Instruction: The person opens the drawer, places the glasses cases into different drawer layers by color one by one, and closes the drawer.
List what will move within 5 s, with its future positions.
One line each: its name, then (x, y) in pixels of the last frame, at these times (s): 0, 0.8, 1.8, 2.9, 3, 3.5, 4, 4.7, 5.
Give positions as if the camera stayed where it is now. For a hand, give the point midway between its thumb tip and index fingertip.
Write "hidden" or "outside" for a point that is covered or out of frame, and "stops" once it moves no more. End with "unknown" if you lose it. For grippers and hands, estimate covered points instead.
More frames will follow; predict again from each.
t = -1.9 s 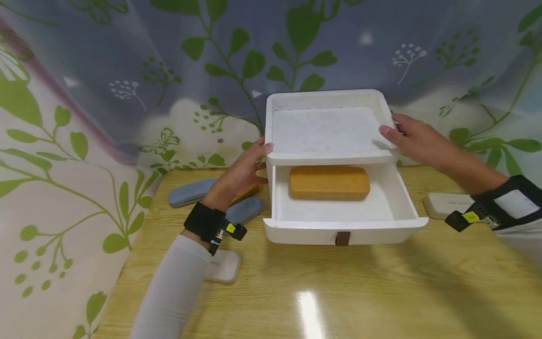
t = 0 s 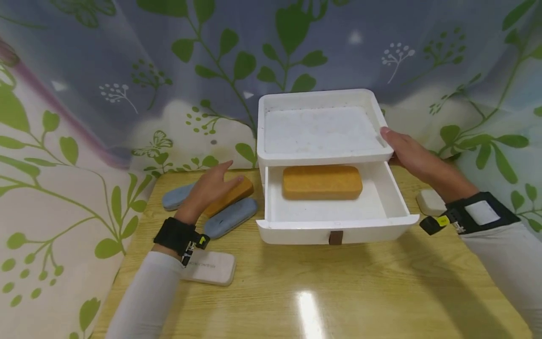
orange glasses case: (230, 196) (230, 196) (236, 191) (234, 181) (231, 177) (226, 165) (227, 159) (258, 161) (279, 166)
left hand: (240, 168) (233, 186) (238, 192) (235, 179) (233, 175) (226, 164) (224, 159) (253, 162) (273, 168)

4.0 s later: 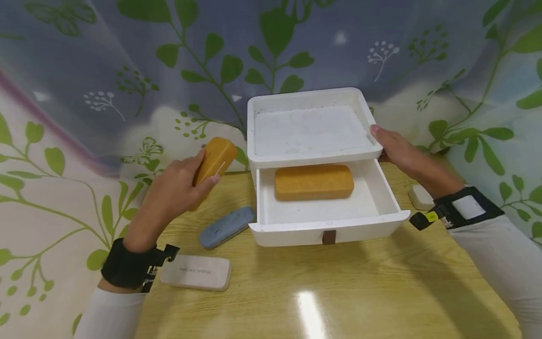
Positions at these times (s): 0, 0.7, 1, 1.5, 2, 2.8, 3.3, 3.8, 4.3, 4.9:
orange glasses case: (213, 164) (242, 164) (264, 168) (289, 175) (316, 182) (313, 202) (312, 207) stops
left hand: (214, 162) (243, 165) (263, 170) (287, 176) (313, 181) (316, 198) (311, 207) (313, 204) (315, 207) (323, 212)

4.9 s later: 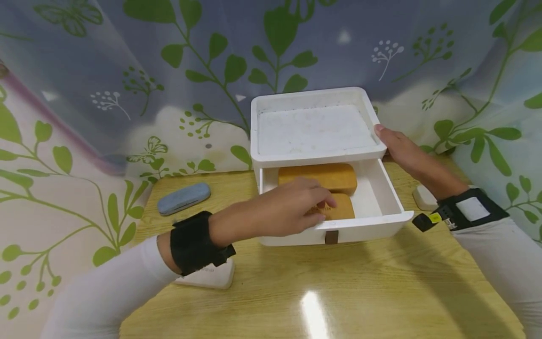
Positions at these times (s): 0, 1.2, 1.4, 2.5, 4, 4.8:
orange glasses case: (320, 209) (320, 209) (320, 209) (320, 209) (307, 204) (305, 185)
white drawer with brown tab: (330, 227) (330, 227) (330, 227) (332, 227) (330, 222) (326, 200)
left hand: (326, 212) (336, 251) (335, 255) (336, 258) (336, 242) (332, 218)
right hand: (365, 135) (365, 134) (365, 135) (364, 135) (359, 123) (360, 124)

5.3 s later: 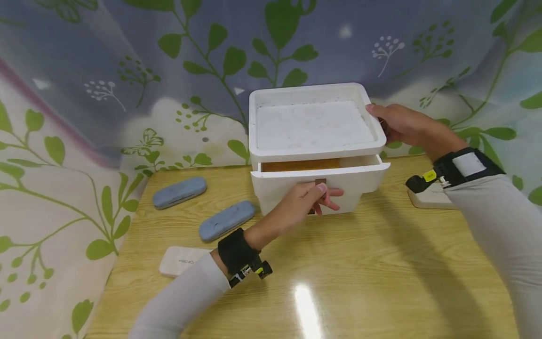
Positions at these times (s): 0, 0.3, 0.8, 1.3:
left hand: (324, 195) (323, 188) (322, 181) (322, 182)

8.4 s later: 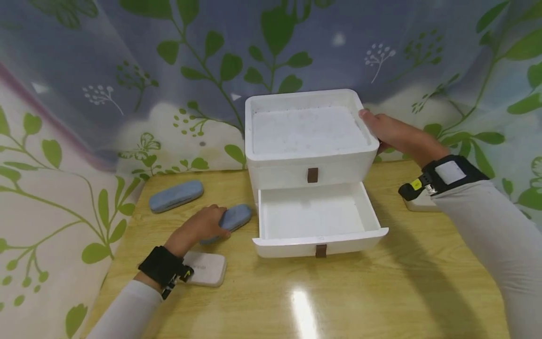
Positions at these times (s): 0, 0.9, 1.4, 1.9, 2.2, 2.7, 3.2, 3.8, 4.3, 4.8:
blue glasses case: (227, 222) (220, 207) (231, 204) (270, 202) (294, 199) (316, 206) (319, 206) (315, 203) (313, 203) (305, 204)
left hand: (231, 219) (225, 204) (236, 203) (270, 201) (291, 200) (308, 210) (313, 206) (308, 205) (320, 213) (312, 185)

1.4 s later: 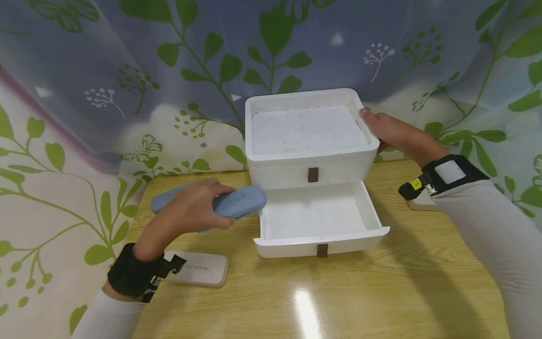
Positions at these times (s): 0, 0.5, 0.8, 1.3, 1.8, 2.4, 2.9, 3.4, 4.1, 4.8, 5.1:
blue glasses case: (232, 204) (271, 202) (294, 199) (317, 205) (320, 205) (316, 203) (314, 202) (305, 204) stops
left hand: (237, 203) (270, 201) (292, 200) (308, 210) (313, 206) (309, 205) (321, 213) (312, 184) (233, 147) (201, 162) (193, 176)

